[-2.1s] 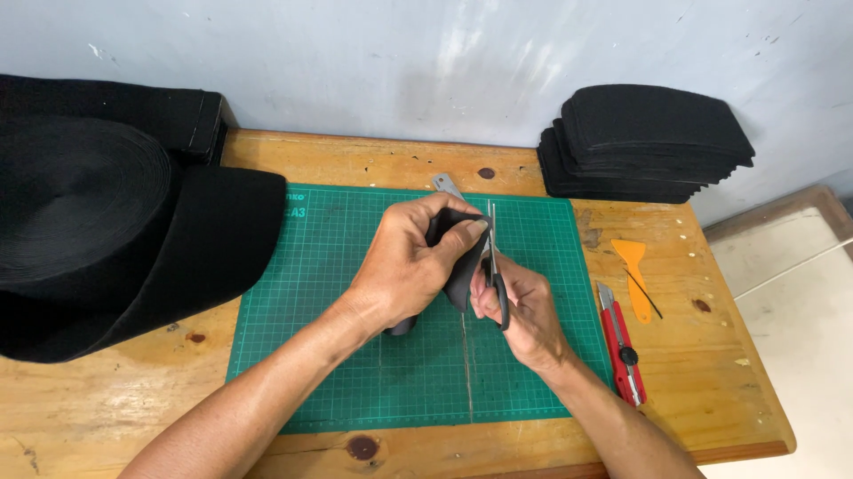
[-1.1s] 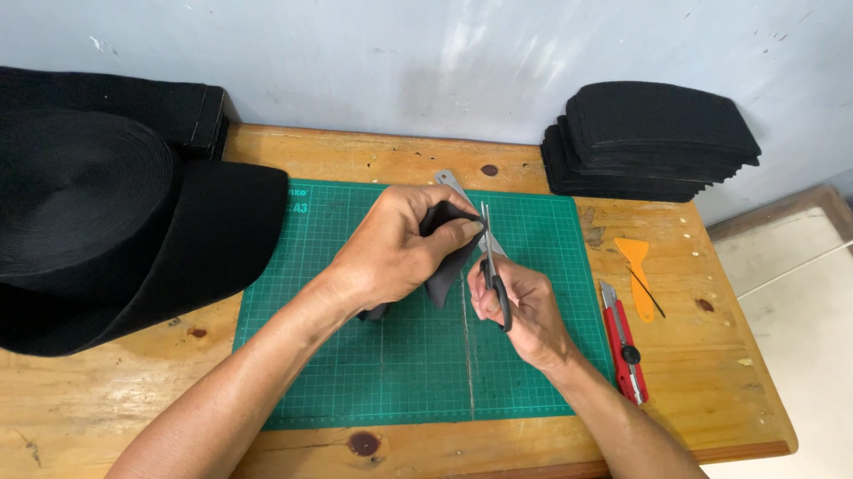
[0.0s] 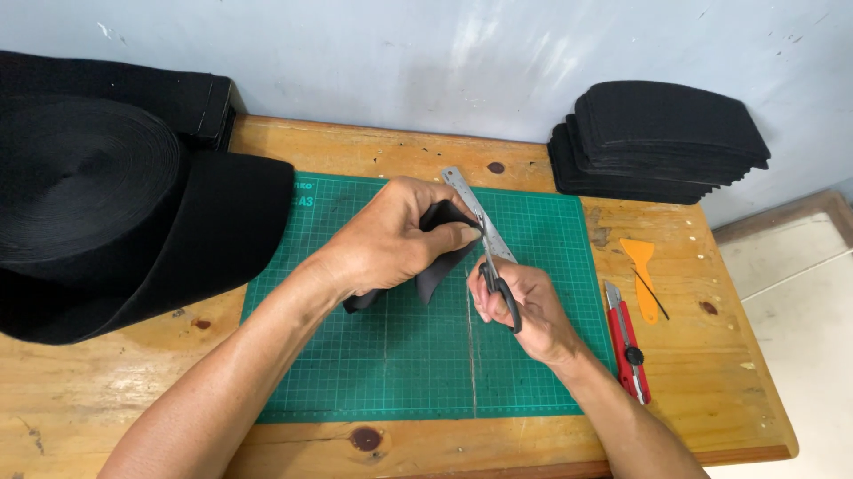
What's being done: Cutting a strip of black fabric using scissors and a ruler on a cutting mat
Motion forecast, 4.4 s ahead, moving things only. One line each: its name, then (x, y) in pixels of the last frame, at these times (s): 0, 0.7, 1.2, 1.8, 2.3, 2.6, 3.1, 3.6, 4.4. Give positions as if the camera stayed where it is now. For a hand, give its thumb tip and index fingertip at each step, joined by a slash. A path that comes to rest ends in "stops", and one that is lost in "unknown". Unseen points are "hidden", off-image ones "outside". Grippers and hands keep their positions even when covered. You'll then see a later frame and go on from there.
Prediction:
black fabric strip: (433, 271) (418, 268) (411, 270) (413, 269) (409, 268) (406, 268) (422, 251) (449, 254) (452, 259)
black-handled scissors: (492, 270) (487, 269) (486, 269) (484, 269) (484, 270) (482, 270) (525, 233) (525, 241) (504, 250)
left hand: (467, 234)/(476, 241) (460, 240)/(467, 249) (450, 238)/(459, 247) (452, 238)/(460, 246) (449, 242)/(459, 246) (448, 240)/(457, 245) (452, 204)/(463, 206) (480, 206)/(488, 200) (483, 208)/(492, 197)
right hand: (490, 296)/(486, 310) (483, 298)/(490, 313) (481, 291)/(492, 314) (477, 295)/(489, 311) (476, 298)/(490, 315) (470, 298)/(494, 321) (518, 252)/(507, 279) (520, 262)/(506, 282) (491, 274)/(492, 298)

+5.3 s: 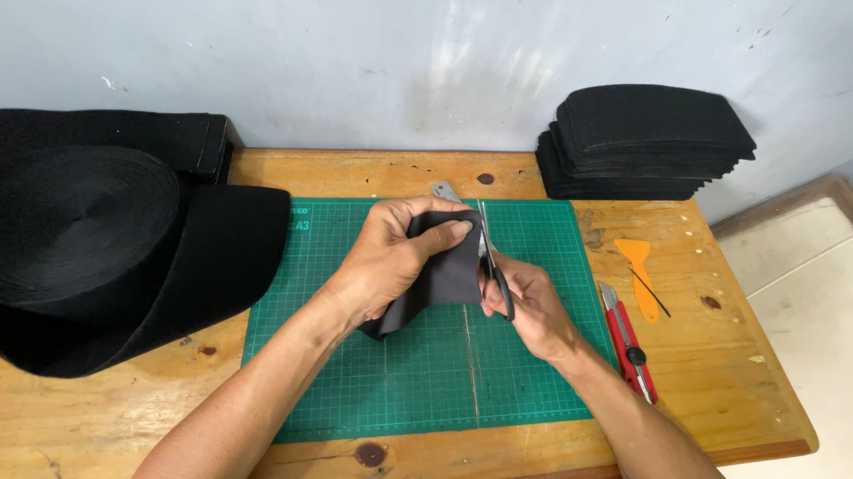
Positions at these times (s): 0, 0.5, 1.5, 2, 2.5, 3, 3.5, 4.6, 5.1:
black fabric strip: (437, 275) (437, 276) (430, 274) (432, 274) (450, 299) (340, 219) (342, 227) (456, 216) (466, 200)
black-handled scissors: (490, 261) (488, 259) (487, 259) (490, 257) (513, 235) (622, 203) (629, 214) (585, 191) (620, 191)
left hand: (465, 226)/(472, 214) (465, 226)/(472, 213) (460, 224)/(467, 209) (460, 224)/(467, 210) (478, 257)/(472, 250) (348, 156)/(346, 159) (356, 161)/(346, 179) (360, 203)/(362, 174) (364, 174)/(362, 171)
right hand: (480, 286)/(490, 312) (479, 281)/(482, 307) (477, 283)/(482, 308) (479, 279)/(488, 307) (495, 265)/(515, 237) (604, 212)/(584, 203) (606, 227)/(581, 209) (551, 214)/(580, 205) (588, 195)/(593, 203)

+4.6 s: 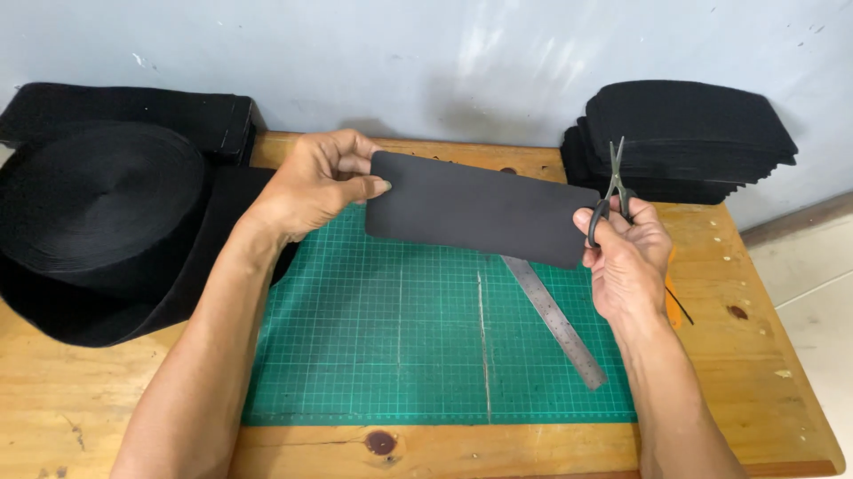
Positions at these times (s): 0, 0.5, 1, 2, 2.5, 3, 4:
black fabric strip: (480, 209) (492, 193) (486, 183) (506, 193) (505, 188) (447, 216) (442, 215)
black-handled scissors: (614, 190) (653, 192) (608, 192) (646, 183) (647, 189) (628, 190) (548, 229)
left hand: (384, 191)/(387, 162) (391, 161)/(389, 158) (394, 182)/(375, 115) (401, 176)/(403, 158) (396, 177)/(396, 162) (386, 178)/(381, 136) (381, 168)/(384, 148)
right hand: (577, 212)/(609, 204) (618, 194)/(622, 203) (575, 220)/(621, 196) (606, 208)/(659, 194) (619, 207)/(638, 192) (590, 211)/(619, 195) (535, 251)/(552, 226)

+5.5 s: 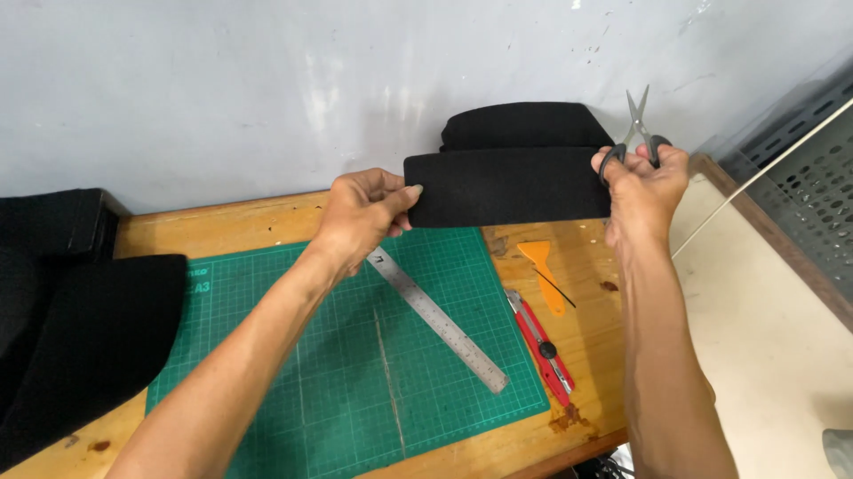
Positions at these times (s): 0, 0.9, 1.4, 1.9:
black fabric strip: (508, 186) (497, 155) stops
black-handled scissors: (636, 133) (576, 156) (562, 151) (582, 136)
left hand: (413, 194)/(412, 192) (434, 166)/(429, 168) (439, 168)/(432, 171) (440, 168)/(432, 170)
right hand: (601, 155)/(648, 146) (551, 171)/(594, 156) (546, 173)/(583, 152) (577, 157)/(608, 133)

